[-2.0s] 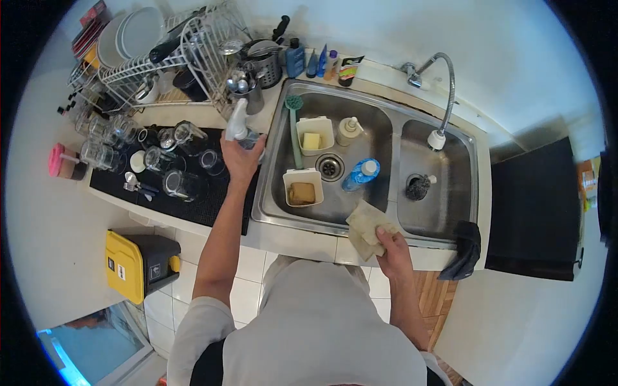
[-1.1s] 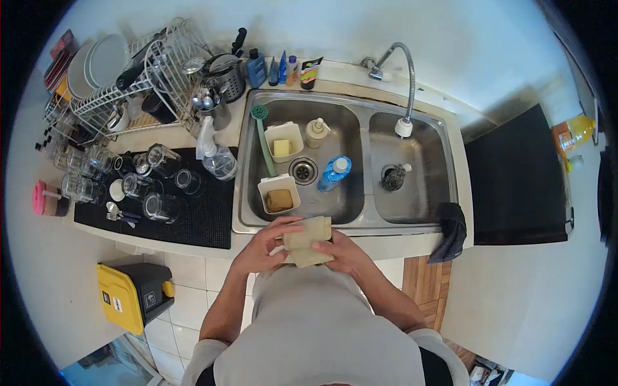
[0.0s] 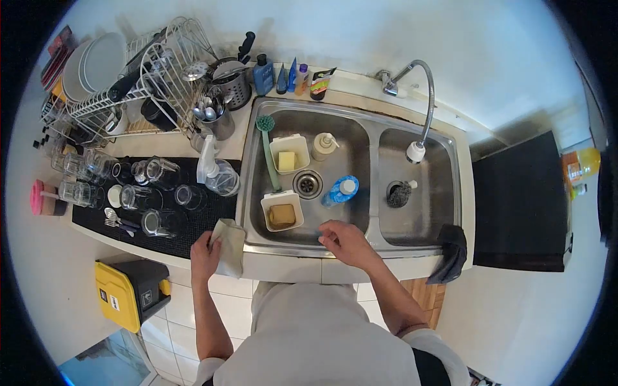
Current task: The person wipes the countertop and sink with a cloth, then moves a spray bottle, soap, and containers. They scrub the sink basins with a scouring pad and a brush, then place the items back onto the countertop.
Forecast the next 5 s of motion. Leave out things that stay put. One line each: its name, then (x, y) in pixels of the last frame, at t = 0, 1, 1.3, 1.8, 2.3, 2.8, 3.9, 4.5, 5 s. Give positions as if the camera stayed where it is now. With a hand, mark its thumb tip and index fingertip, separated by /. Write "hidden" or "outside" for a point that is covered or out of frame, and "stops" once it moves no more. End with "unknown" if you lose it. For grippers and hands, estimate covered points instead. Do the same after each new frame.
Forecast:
blue soap bottle with white cap: (341, 190) (342, 194) (413, 197) (494, 150) (481, 127) (479, 127) (475, 131) stops
cream pump dispenser: (323, 146) (323, 146) (323, 146) (323, 146) (323, 146) (323, 146) (323, 146) (324, 148) (465, 158)
left hand: (219, 240)/(215, 237) (214, 243)/(204, 232) (224, 243)/(214, 233) (314, 257)/(303, 250) (344, 258)/(337, 252) (354, 255)/(345, 248) (315, 265)/(308, 257) (262, 271)/(255, 262) (330, 246)/(326, 235)
right hand: (323, 237)/(325, 229) (350, 196)/(361, 185) (442, 190)/(447, 187) (505, 136)/(511, 133) (486, 114)/(492, 110) (483, 111)/(488, 108) (418, 139)/(416, 127) (334, 138)/(336, 137) (496, 135)/(494, 135)

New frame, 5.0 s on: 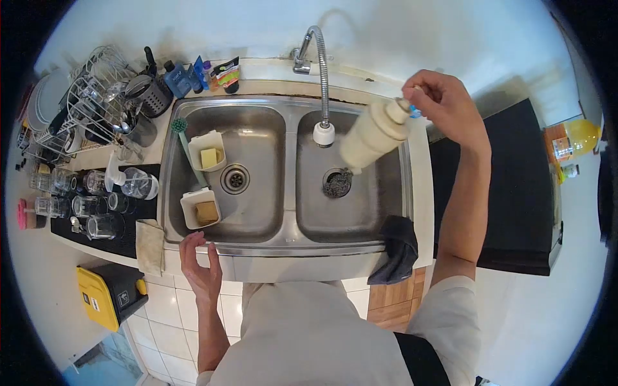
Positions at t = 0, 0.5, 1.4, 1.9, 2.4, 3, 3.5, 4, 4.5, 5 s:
cream pump dispenser: (375, 132) (394, 94) stops
white container with yellow sponge: (207, 152) (207, 152) (207, 152) (207, 152) (215, 150) (266, 183) (232, 199) (207, 166) (332, 156) (394, 154)
left hand: (209, 245)/(202, 234) (248, 265)/(239, 254) (232, 275)/(222, 265) (169, 283)/(159, 275) (150, 274)/(142, 265) (195, 246)/(187, 234) (232, 226)/(198, 200) (161, 212)/(150, 195) (316, 217)/(289, 179) (255, 228)/(245, 207)
right hand: (408, 93)/(409, 95) (405, 79)/(407, 79) (387, 51)/(395, 45) (227, 152)/(233, 144) (232, 148)/(238, 151) (298, 168)/(300, 184) (266, 172)/(274, 186) (342, 152)/(327, 142) (361, 155)/(357, 129) (429, 138)/(422, 129)

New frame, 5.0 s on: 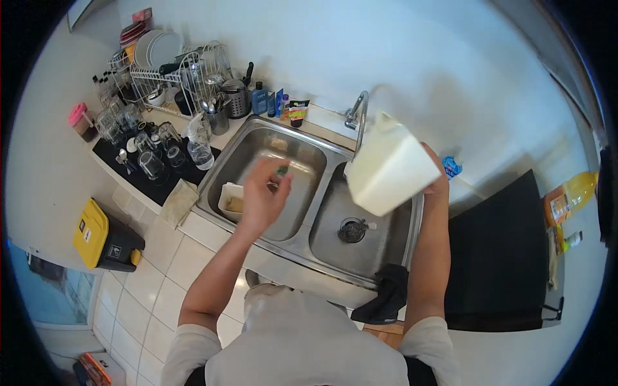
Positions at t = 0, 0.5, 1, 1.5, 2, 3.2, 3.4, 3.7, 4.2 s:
white container with yellow sponge: (391, 166) (385, 140) (417, 162) (392, 151) (387, 148) stops
white container with brown sponge: (232, 200) (232, 200) (232, 200) (232, 200) (232, 200) (232, 200) (232, 200) (236, 200) (257, 183)
left hand: (288, 179)/(289, 161) (302, 192)/(302, 179) (277, 201)/(275, 189) (229, 231)/(227, 223) (216, 236)/(214, 228) (239, 237)/(236, 224) (229, 226)/(224, 215) (202, 210)/(199, 201) (256, 199)/(246, 167)
right hand: (417, 161)/(414, 157) (414, 140)/(414, 151) (438, 157)/(440, 166) (395, 154)/(402, 157) (393, 154)/(398, 155) (341, 184)/(344, 177) (268, 214)/(268, 203) (244, 217)/(249, 212) (263, 192)/(272, 197)

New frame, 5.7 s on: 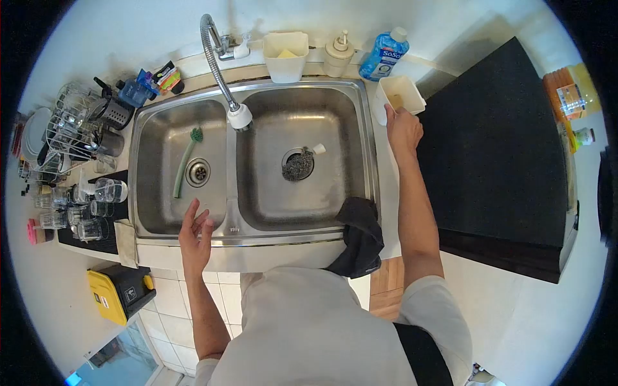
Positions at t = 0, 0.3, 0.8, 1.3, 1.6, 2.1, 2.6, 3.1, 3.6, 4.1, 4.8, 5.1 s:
steel wool scouring pad: (297, 166) (297, 166) (297, 166) (297, 166) (297, 166) (288, 170) (266, 185) (294, 191) stops
bunch of toiletry tubes and small purple-capped bottle: (160, 80) (160, 80) (160, 80) (160, 80) (160, 80) (160, 80) (160, 80) (160, 80) (160, 80) (169, 80) (174, 169) (158, 197)
dark blue bottle and small grey tube: (134, 93) (134, 93) (134, 93) (134, 93) (134, 93) (134, 93) (134, 93) (134, 93) (134, 93) (134, 93) (134, 93) (141, 75)
left hand: (210, 220)/(196, 201) (207, 220)/(195, 204) (206, 225)/(197, 210) (207, 226)/(198, 213) (198, 223)/(189, 209) (185, 243)/(175, 234) (263, 207)/(248, 183) (287, 205)/(281, 189) (166, 122)/(152, 112) (168, 72)/(162, 70) (167, 177)/(168, 170) (157, 209)/(156, 208)
right hand: (387, 107)/(397, 117) (381, 102)/(391, 109) (381, 104)/(389, 111) (371, 110)/(380, 110) (311, 155)/(314, 151) (293, 173)/(286, 161) (268, 197)/(263, 180) (310, 211)/(312, 195) (282, 222)/(288, 208) (237, 242)/(244, 231) (128, 113)/(132, 96) (136, 89)/(152, 64)

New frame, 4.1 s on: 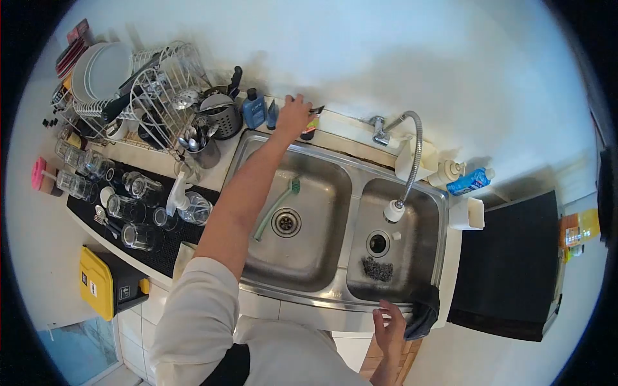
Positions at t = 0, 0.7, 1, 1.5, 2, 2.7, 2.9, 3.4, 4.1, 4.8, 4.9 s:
bunch of toiletry tubes and small purple-capped bottle: (308, 124) (298, 223) (275, 246) (269, 251) (261, 255) (270, 255) (273, 259) (266, 248) stops
dark blue bottle and small grey tube: (257, 111) (257, 111) (263, 91) (275, 104) (288, 120) (293, 235) (288, 242) (298, 247) stops
dark grey cloth: (422, 311) (422, 311) (422, 311) (422, 311) (422, 311) (422, 311) (422, 311) (422, 311) (395, 311) (354, 134) (352, 129)
left hand: (315, 117)/(306, 109) (296, 232)/(296, 224) (283, 264)/(277, 260) (271, 272)/(261, 268) (250, 280)/(247, 270) (272, 256)/(271, 249) (277, 267)/(274, 259) (275, 261)/(270, 241) (408, 303)/(403, 286) (261, 309)/(257, 284) (249, 307)/(245, 283)
right hand: (374, 311)/(381, 303) (291, 149)/(301, 132) (250, 103)/(276, 87) (242, 93)/(269, 82) (276, 130)/(291, 104) (289, 249)/(296, 225) (286, 255)/(293, 231) (366, 290)/(369, 285) (417, 318)/(424, 298) (349, 137)/(360, 124) (340, 130)/(350, 119)

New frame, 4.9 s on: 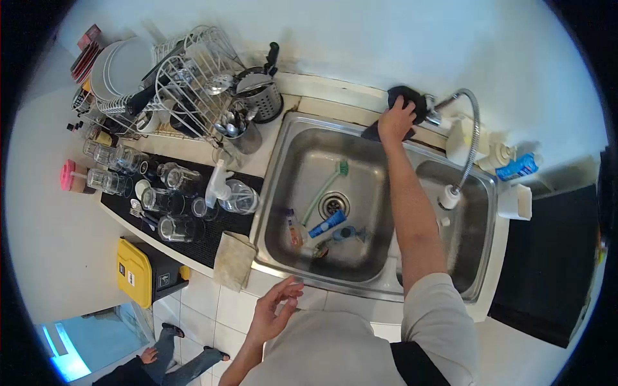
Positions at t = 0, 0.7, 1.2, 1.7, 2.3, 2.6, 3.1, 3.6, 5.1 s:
dark grey cloth: (402, 108) (404, 141) (366, 128) (404, 135) (305, 112) (310, 85) (338, 95) (365, 158) (294, 197)
left hand: (295, 302)/(292, 277) (309, 296)/(314, 273) (322, 302)/(332, 281) (315, 296)/(323, 276) (292, 293)/(296, 270) (287, 291)/(290, 270) (286, 298)/(291, 277) (297, 300)/(298, 286) (288, 294)/(291, 276)
right hand: (390, 109)/(399, 97) (396, 144)/(410, 130) (354, 120)/(360, 118) (391, 131)/(403, 126) (303, 105)/(305, 96) (306, 87)/(310, 71) (331, 94)/(333, 78) (373, 146)/(381, 136) (280, 188)/(281, 173)

